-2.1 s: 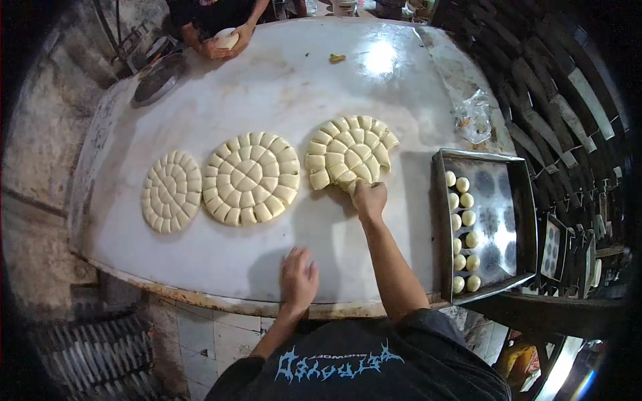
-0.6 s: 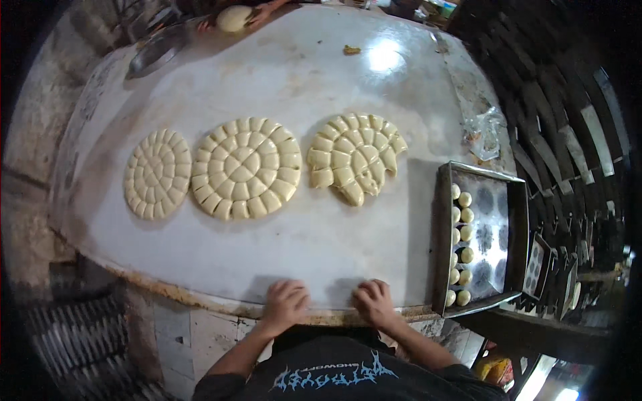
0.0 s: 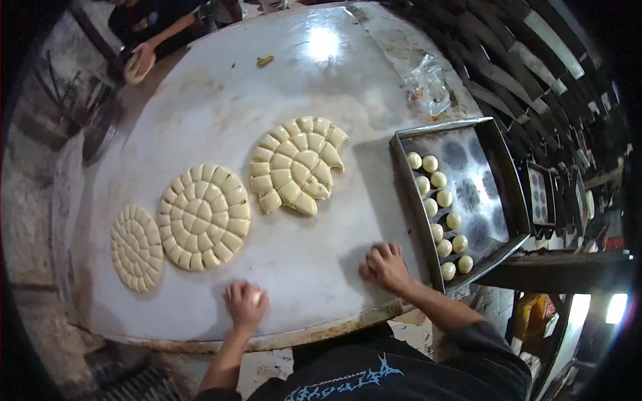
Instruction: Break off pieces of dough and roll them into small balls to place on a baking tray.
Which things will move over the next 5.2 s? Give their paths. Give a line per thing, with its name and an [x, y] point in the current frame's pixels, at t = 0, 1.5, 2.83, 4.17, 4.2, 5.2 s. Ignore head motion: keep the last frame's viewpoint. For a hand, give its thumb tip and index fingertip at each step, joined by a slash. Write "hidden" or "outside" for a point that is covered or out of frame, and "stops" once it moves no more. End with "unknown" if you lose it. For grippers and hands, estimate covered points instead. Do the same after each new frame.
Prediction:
small dough ball: [377, 267] [436, 148] [418, 144] stops
small dough ball: [254, 298] [340, 232] [403, 147] stops
small dough ball: hidden hidden hidden [389, 267] [399, 252] [326, 257]
small dough ball: hidden hidden hidden [368, 296] [369, 303] [261, 274]
left hand: [263, 291]/[258, 288] [345, 236]/[342, 218] [369, 163]/[368, 154] [373, 302]/[361, 293] [375, 307]/[363, 297] [274, 261]/[269, 260]
right hand: [364, 266]/[367, 254] [434, 146]/[440, 141] [424, 237]/[422, 229] [386, 253]/[388, 257] [397, 234]/[398, 241] [315, 256]/[316, 246]

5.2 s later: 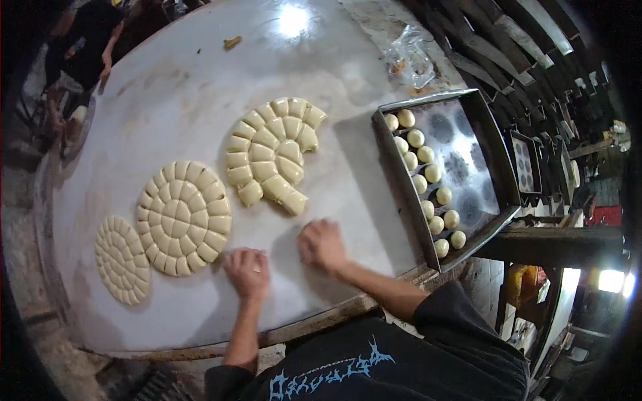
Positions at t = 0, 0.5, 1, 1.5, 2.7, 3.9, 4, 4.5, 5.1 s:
small dough ball: [316, 247] [308, 279] [339, 286] [364, 287] [487, 230] [481, 225] stops
small dough ball: [251, 269] [265, 289] [257, 305] [230, 287] [470, 232] stops
small dough ball: hidden hidden hidden hidden hidden [275, 182] [280, 181] [347, 284] [431, 273]
small dough ball: hidden hidden hidden hidden hidden hidden hidden [321, 254] [282, 217]
left hand: [262, 253]/[257, 253] [279, 277]/[274, 277] [268, 298]/[263, 296] [237, 277]/[233, 276] [440, 224]/[444, 206] [275, 302]/[274, 294] [277, 280]/[279, 272] [329, 255]/[327, 254] [284, 222]/[279, 223]
right hand: [304, 243]/[304, 233] [304, 286]/[295, 275] [335, 289]/[330, 281] [358, 294]/[355, 281] [488, 233]/[494, 225] [262, 168]/[281, 168] [274, 160]/[294, 158] [343, 272]/[346, 266] [438, 278]/[426, 256]

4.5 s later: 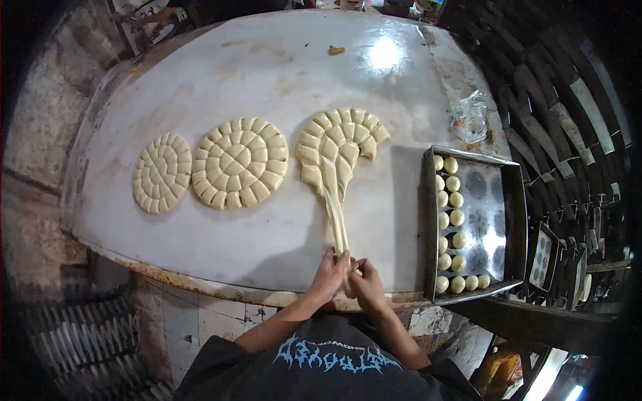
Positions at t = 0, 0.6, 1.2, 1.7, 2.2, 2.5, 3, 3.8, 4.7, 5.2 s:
small dough ball: [350, 281] [427, 294] [374, 247] [374, 253] [398, 273] [347, 287] [358, 286] [357, 285] [439, 270] [475, 260]
small dough ball: [339, 246] [321, 199] [266, 236] [231, 317] [265, 266] [305, 287] [277, 278] [257, 262] [492, 258] [486, 261]
left hand: [346, 248]/[344, 248] [322, 204]/[316, 204] [277, 239]/[268, 224] [234, 312]/[236, 312] [267, 248]/[256, 245] [317, 289]/[313, 284] [290, 275]/[289, 272] [269, 258]/[267, 257] [486, 262]/[495, 249] [332, 216]/[331, 207]
right hand: [351, 268]/[356, 265] [432, 299]/[427, 279] [372, 234]/[377, 224] [384, 252]/[389, 244] [387, 262]/[390, 261] [338, 283]/[338, 276] [346, 286]/[347, 275] [346, 280]/[350, 274] [487, 311]/[493, 306] [371, 250]/[380, 240]

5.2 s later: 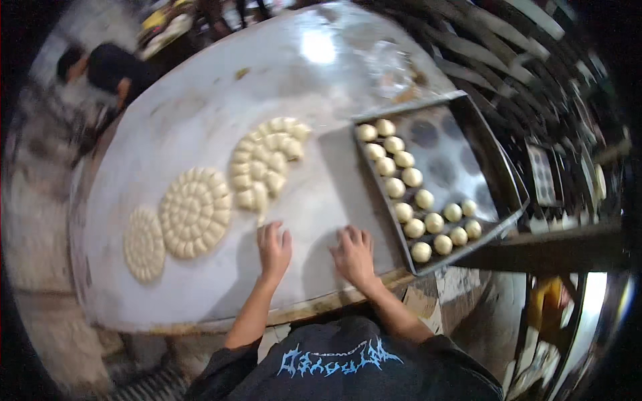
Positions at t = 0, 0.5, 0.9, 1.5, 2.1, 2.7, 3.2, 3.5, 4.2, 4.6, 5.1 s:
small dough ball: hidden [295, 176] [286, 163] [343, 240] [316, 278] [353, 291] [366, 260] [322, 282] [440, 190] stops
small dough ball: hidden hidden hidden [326, 271] [267, 271] [261, 298] [237, 278] [262, 287] [341, 246] [459, 184] [460, 184]
left hand: [284, 229]/[280, 221] [269, 252]/[263, 245] [301, 237]/[296, 227] [331, 271]/[325, 270] [280, 258]/[275, 260] [272, 297]/[269, 297] [248, 274]/[244, 272] [272, 284]/[271, 279] [338, 247]/[344, 230] [457, 186]/[458, 167] [254, 281]/[242, 270]
right hand: [335, 246]/[340, 233] [282, 163]/[299, 163] [276, 159]/[291, 152] [338, 230]/[338, 228] [299, 275]/[299, 268] [340, 293]/[332, 285] [353, 258]/[354, 252] [310, 285]/[307, 274] [443, 192]/[452, 182] [444, 276]/[459, 259] [301, 223]/[303, 213]

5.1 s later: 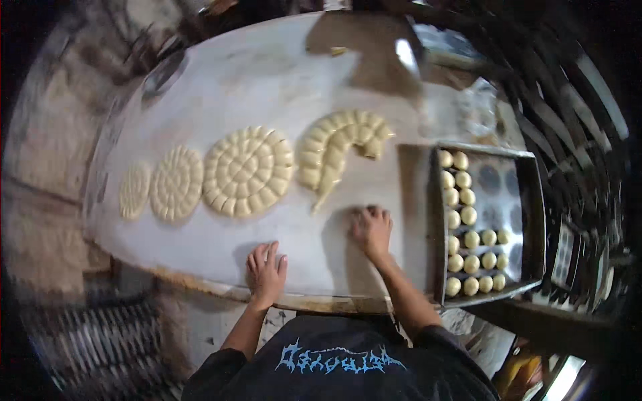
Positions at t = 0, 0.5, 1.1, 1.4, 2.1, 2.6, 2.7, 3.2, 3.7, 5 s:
small dough ball: hidden [348, 206] [380, 291] [365, 244] [366, 298] [385, 282] [386, 247] [361, 234] [401, 290] [500, 215]
small dough ball: hidden [318, 174] [294, 312] [296, 251] [293, 294] [265, 264] [264, 232] [298, 230] [297, 259] [484, 214]
left hand: [285, 258]/[276, 244] [330, 179]/[322, 167] [286, 313]/[284, 312] [304, 251]/[297, 248] [309, 289]/[306, 285] [278, 260]/[276, 257] [283, 225]/[278, 223] [315, 227]/[312, 225] [315, 251]/[311, 248] [499, 200]/[496, 182]
right hand: [354, 219]/[358, 210] [347, 197]/[353, 194] [388, 286]/[388, 279] [353, 240]/[361, 235] [360, 293]/[362, 283] [374, 280]/[378, 272] [378, 242]/[382, 236] [352, 231]/[356, 224] [409, 288]/[399, 276] [480, 308]/[490, 300]

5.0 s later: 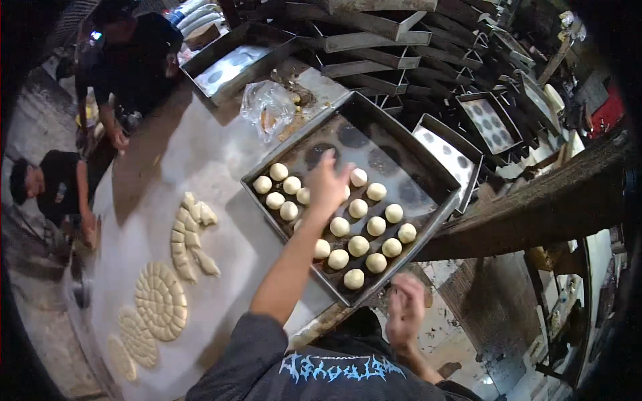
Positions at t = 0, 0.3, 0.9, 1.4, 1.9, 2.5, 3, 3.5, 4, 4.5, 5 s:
small dough ball: hidden hidden [256, 281] [297, 307] [334, 305] [303, 283] [264, 280] [275, 305] [313, 168] [322, 171] [330, 174]
small dough ball: hidden hidden [194, 276] [241, 352] [246, 361] [213, 341] [217, 320] [250, 329] [235, 333] [342, 159] [346, 163]
left hand: [341, 172]/[328, 158] [256, 318]/[240, 308] [204, 269]/[189, 267] [245, 355]/[234, 355] [251, 351]/[245, 350] [224, 331]/[218, 331] [230, 317]/[223, 318] [258, 327]/[255, 324] [239, 322]/[235, 322] [341, 164]/[335, 145] [239, 320]/[228, 313]
right hand: [384, 290]/[389, 276] [287, 303]/[285, 289] [236, 284]/[244, 281] [281, 309]/[286, 304] [319, 313]/[310, 307] [291, 293]/[285, 283] [259, 291]/[258, 284] [265, 313]/[262, 304] [311, 179]/[315, 168] [330, 275]/[337, 260] [259, 293]/[251, 278]

